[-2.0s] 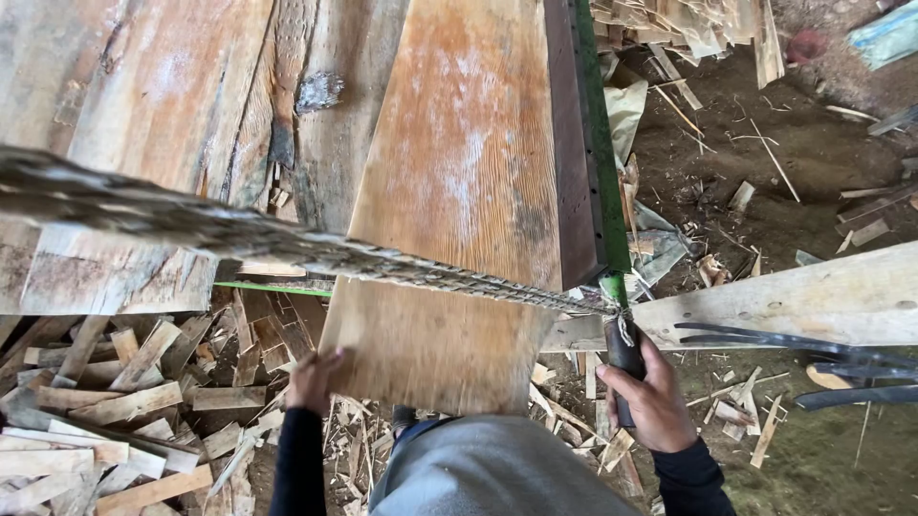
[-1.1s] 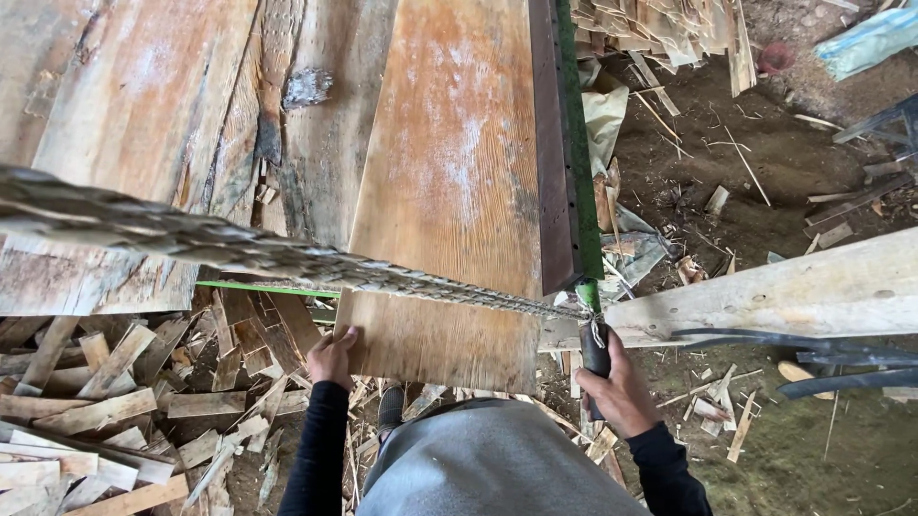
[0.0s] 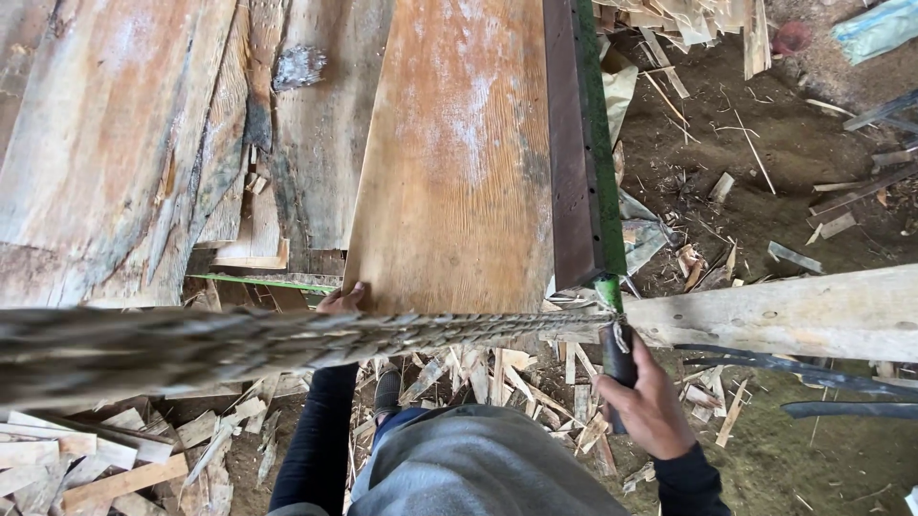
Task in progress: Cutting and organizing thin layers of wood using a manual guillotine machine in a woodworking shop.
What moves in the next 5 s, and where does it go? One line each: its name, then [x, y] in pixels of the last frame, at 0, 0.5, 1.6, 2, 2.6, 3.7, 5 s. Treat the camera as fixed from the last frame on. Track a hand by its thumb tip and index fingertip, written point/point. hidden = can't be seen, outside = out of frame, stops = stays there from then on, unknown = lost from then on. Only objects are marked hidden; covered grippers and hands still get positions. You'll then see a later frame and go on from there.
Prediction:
orange-brown wood veneer sheet: [459, 129] [462, 163] [465, 128] [460, 115] [456, 122] [486, 104] [486, 104]
green guillotine blade arm with black handle: [588, 155] [591, 162] [587, 152] [574, 151] [566, 177] [582, 166] [588, 167]
left hand: [356, 300]/[352, 294] [347, 355]/[344, 343] [338, 313]/[335, 310] [348, 287]/[344, 284] [348, 259]/[344, 258] [597, 418]/[606, 373] [451, 322]/[446, 315]
right hand: [594, 376]/[610, 329] [590, 378]/[616, 326] [586, 364]/[620, 317] [574, 365]/[609, 317] [557, 375]/[593, 335] [553, 366]/[575, 348] [568, 367]/[578, 368]

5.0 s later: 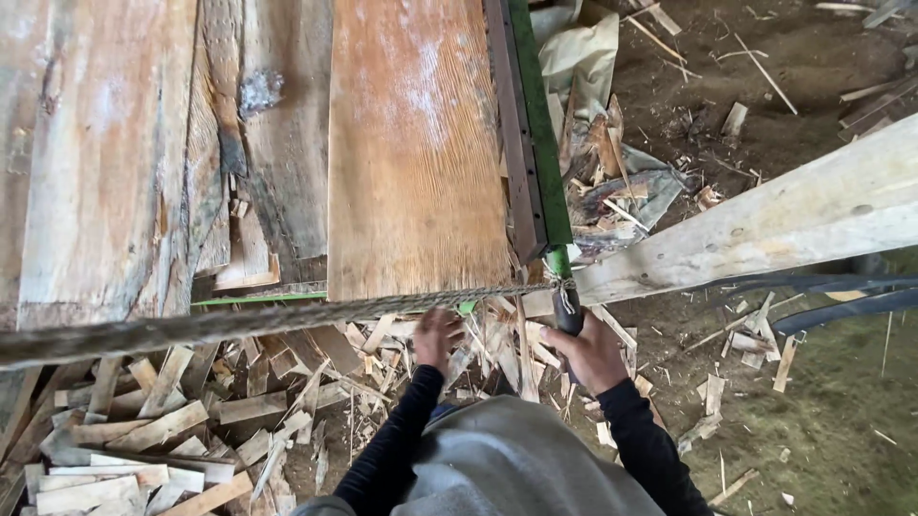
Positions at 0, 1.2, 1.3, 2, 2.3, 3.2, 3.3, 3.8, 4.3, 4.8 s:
orange-brown wood veneer sheet: [415, 100] [439, 128] [442, 126] [469, 131] [476, 127] [471, 132] [458, 118] [443, 130] [484, 141] [511, 147]
green guillotine blade arm with black handle: [528, 132] [543, 125] [541, 124] [551, 124] [577, 121] [602, 112] [591, 118] [529, 99] [584, 116] [604, 122]
left hand: [441, 308]/[440, 303] [442, 347]/[449, 345] [441, 339]/[446, 337] [412, 343]/[412, 335] [401, 345]/[404, 337] [377, 370]/[383, 361] [375, 362]/[379, 351] [388, 373]/[396, 367] [379, 370]/[375, 358] [400, 367]/[403, 360]
right hand: [544, 330]/[559, 331] [571, 347]/[575, 327] [576, 343]/[578, 326] [539, 348]/[561, 299] [543, 352]/[559, 309] [582, 349]/[592, 296] [570, 355]/[583, 300] [535, 345]/[554, 285] [538, 345]/[575, 296] [567, 350]/[598, 303]

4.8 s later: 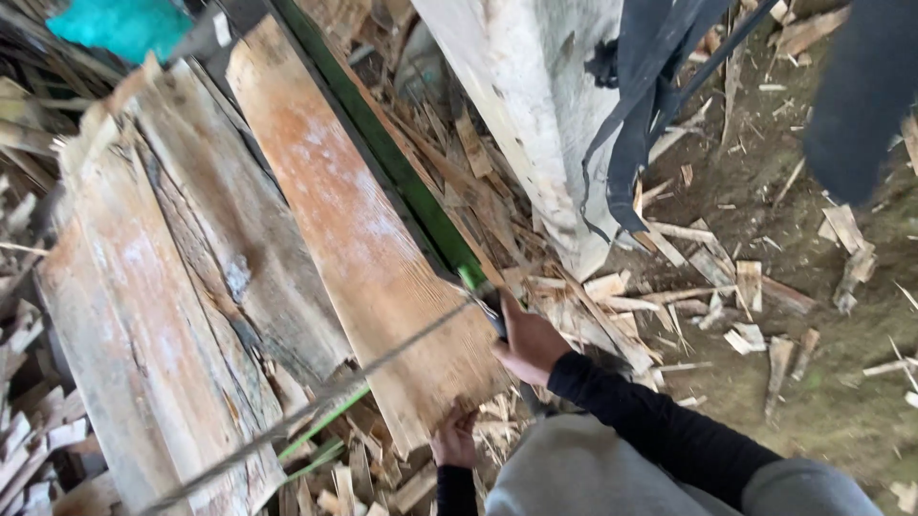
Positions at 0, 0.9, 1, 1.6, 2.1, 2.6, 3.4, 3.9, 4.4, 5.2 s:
orange-brown wood veneer sheet: [351, 229] [334, 193] [334, 190] [327, 193] [313, 200] [320, 205] [300, 211] [300, 211] [324, 201] [320, 215]
green guillotine blade arm with black handle: [387, 165] [392, 175] [392, 176] [392, 181] [384, 192] [402, 200] [383, 189] [392, 205] [398, 183] [389, 188]
left hand: [452, 410]/[454, 403] [415, 338]/[417, 336] [418, 336]/[420, 335] [414, 337]/[420, 339] [412, 339]/[419, 345] [420, 335]/[423, 347] [420, 356]/[413, 344] [509, 367]/[512, 324] [418, 348]/[427, 343] [410, 327]/[422, 334]
right hand: [499, 343]/[508, 284] [504, 361]/[514, 301] [501, 365]/[512, 304] [498, 357]/[507, 302] [496, 361]/[505, 304] [506, 371]/[514, 311] [498, 356]/[503, 302] [512, 372]/[515, 361] [534, 343]/[540, 284] [530, 337]/[533, 278]

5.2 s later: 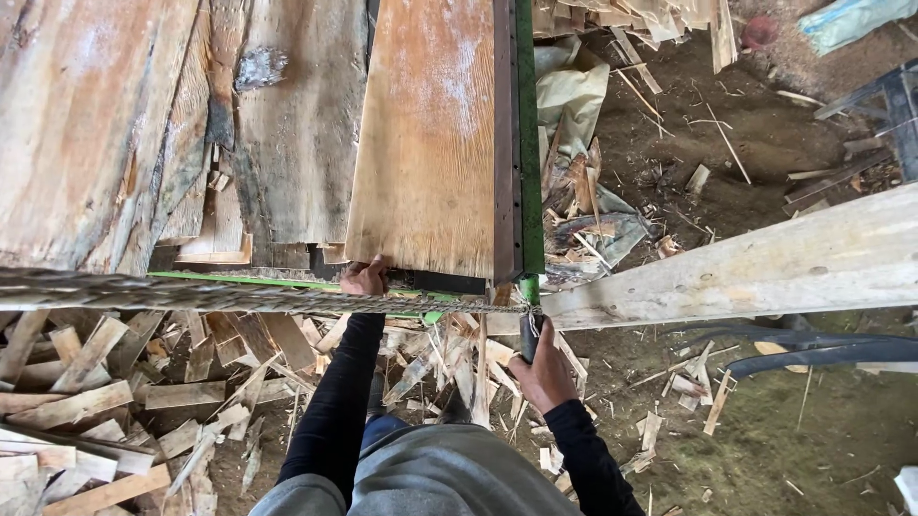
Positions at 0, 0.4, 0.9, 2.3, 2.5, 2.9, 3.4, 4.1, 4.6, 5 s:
orange-brown wood veneer sheet: [433, 93] [423, 96] [419, 99] [415, 103] [421, 106] [426, 99] [422, 110] [414, 70] [414, 70] [456, 87]
green guillotine blade arm with black handle: [518, 143] [512, 143] [513, 140] [501, 147] [505, 150] [520, 146] [515, 153] [569, 140] [539, 116] [543, 138]
left hand: [379, 255]/[383, 269] [375, 254]/[375, 263] [430, 303]/[438, 302] [369, 253]/[375, 258] [372, 248]/[373, 258] [375, 251]/[373, 257] [377, 261]/[377, 271] [646, 342]/[663, 302] [572, 358]/[563, 335] [398, 258]/[358, 234]
right hand: [515, 359]/[551, 317] [512, 357]/[545, 314] [515, 351]/[551, 310] [511, 349]/[534, 338] [517, 348]/[532, 339] [524, 351]/[547, 342] [528, 342]/[546, 336] [587, 329]/[594, 328] [528, 345]/[550, 332] [540, 356]/[556, 356]

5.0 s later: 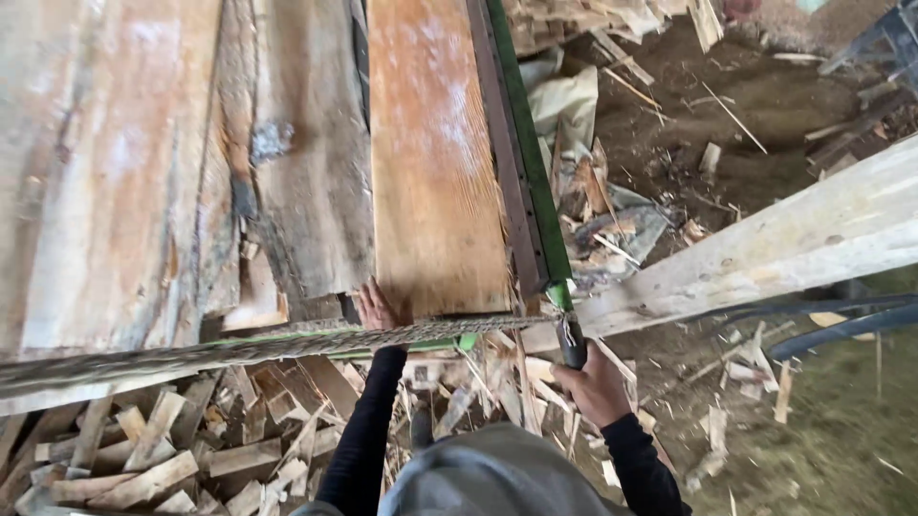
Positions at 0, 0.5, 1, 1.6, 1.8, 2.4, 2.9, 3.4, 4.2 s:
orange-brown wood veneer sheet: [430, 129] [443, 120] [455, 159] [454, 189] [454, 178] [467, 206] [480, 241] [444, 213] [474, 197]
green guillotine blade arm with black handle: [522, 158] [531, 152] [535, 150] [535, 159] [541, 143] [542, 145] [537, 163] [523, 148] [557, 163]
left hand: [408, 290]/[368, 273] [411, 265]/[379, 254] [380, 302]/[406, 290] [374, 374]/[396, 356] [400, 353]/[405, 332] [399, 343]/[419, 325] [427, 372]/[422, 348] [394, 344]/[415, 346] [411, 367]/[402, 346]

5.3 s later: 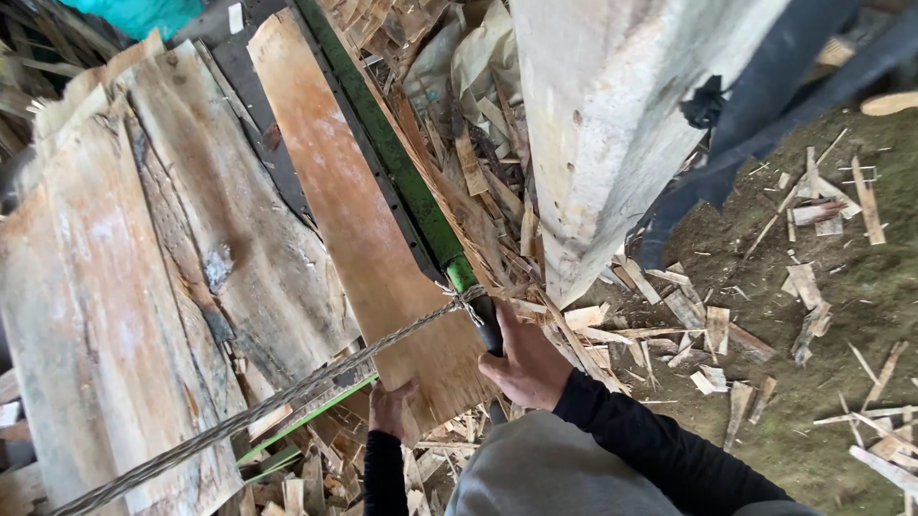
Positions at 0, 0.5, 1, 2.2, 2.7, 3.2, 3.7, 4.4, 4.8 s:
orange-brown wood veneer sheet: [351, 229] [352, 222] [364, 195] [341, 185] [340, 191] [336, 196] [355, 244] [323, 243] [317, 258]
green guillotine blade arm with black handle: [394, 161] [386, 170] [377, 171] [345, 195] [341, 192] [329, 205] [353, 195] stops
left hand: [419, 376]/[403, 364] [416, 374]/[404, 368] [389, 341]/[396, 329] [399, 288]/[387, 282] [396, 290]/[384, 280] [407, 310]/[406, 297] [425, 389]/[432, 382] [392, 282]/[369, 271] [382, 294]/[353, 272]
right hand: [481, 353]/[486, 300] [481, 361]/[489, 306] [497, 354]/[496, 319] [486, 333]/[504, 314] [494, 320]/[507, 306] [488, 334]/[504, 338] [454, 360]/[457, 334] [432, 364]/[420, 334] [413, 398]/[396, 365]

